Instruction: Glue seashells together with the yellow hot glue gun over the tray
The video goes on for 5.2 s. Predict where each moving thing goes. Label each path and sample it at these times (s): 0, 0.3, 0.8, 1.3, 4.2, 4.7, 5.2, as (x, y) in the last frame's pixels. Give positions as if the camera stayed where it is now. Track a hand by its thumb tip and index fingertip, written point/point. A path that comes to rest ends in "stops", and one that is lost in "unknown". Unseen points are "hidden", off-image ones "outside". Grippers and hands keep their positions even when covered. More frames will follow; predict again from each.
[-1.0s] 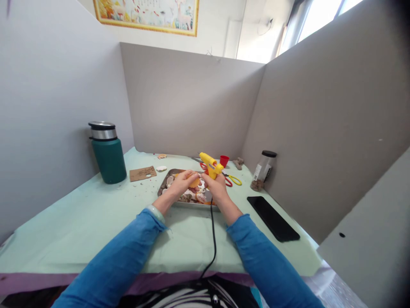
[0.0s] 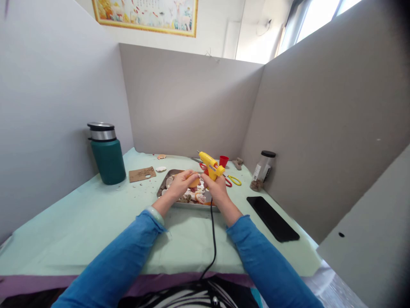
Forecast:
yellow hot glue gun: (211, 165) (211, 165) (212, 166) (210, 167) (206, 175) stops
orange seashell piece: (194, 182) (194, 182) (195, 182) (194, 183) hidden (187, 178) (187, 177)
right hand: (202, 174)/(202, 169) (202, 174)/(202, 170) (202, 175)/(203, 171) (200, 174)/(202, 172) (198, 182)/(202, 185) stops

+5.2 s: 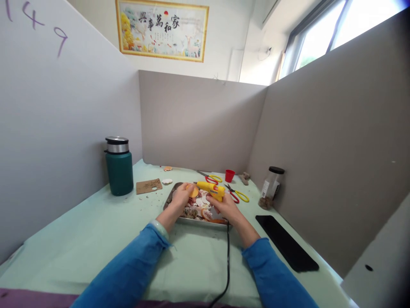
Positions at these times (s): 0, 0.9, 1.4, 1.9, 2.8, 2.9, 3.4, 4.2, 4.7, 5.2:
yellow hot glue gun: (213, 190) (215, 190) (215, 189) (214, 190) (219, 182) stops
orange seashell piece: (193, 191) (192, 190) (193, 191) (194, 191) (202, 196) stops
right hand: (205, 197)/(211, 202) (206, 197)/(210, 200) (206, 196)/(209, 199) (206, 197)/(209, 199) (208, 190)/(209, 188) stops

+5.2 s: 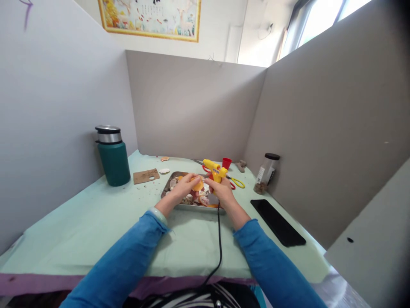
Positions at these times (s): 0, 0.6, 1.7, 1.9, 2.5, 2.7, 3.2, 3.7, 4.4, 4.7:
yellow hot glue gun: (216, 170) (215, 171) (217, 170) (217, 170) (214, 171) (214, 170) (215, 172) (209, 177) stops
orange seashell piece: (198, 184) (197, 187) (199, 185) (200, 186) (198, 186) (198, 186) (189, 177) (188, 176) (189, 178) (190, 178)
left hand: (204, 177)/(200, 181) (200, 177)/(196, 180) (203, 178)/(201, 179) (205, 181)/(202, 183) (205, 179)/(200, 183) (205, 179)/(200, 182) (195, 174)/(192, 172) (192, 172)/(189, 174) (195, 174)/(193, 177) (195, 175)/(194, 176)
right hand: (205, 178)/(207, 176) (205, 179)/(206, 176) (207, 178)/(209, 175) (207, 178)/(209, 174) (204, 178)/(206, 177) (204, 178)/(206, 177) (205, 181)/(206, 181) (202, 186)/(204, 186) stops

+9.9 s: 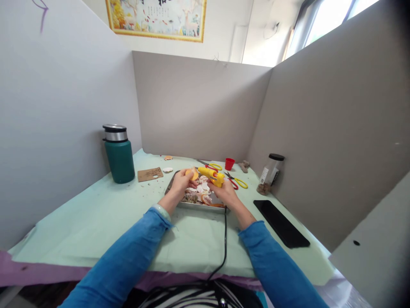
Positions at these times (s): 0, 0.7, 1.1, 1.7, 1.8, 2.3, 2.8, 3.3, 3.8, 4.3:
yellow hot glue gun: (214, 175) (215, 175) (214, 176) (214, 176) (214, 176) (219, 171) (221, 169) (218, 170) stops
orange seashell piece: (193, 175) (195, 176) (195, 176) (195, 176) (195, 177) (199, 179) (201, 181) stops
left hand: (196, 172)/(195, 173) (198, 173)/(196, 175) (198, 174)/(197, 175) (198, 174)/(197, 175) (198, 174)/(197, 175) (203, 176)/(200, 176) (207, 177)/(203, 178) (205, 178)/(203, 177) (207, 177)/(204, 178) (207, 175)/(204, 179)

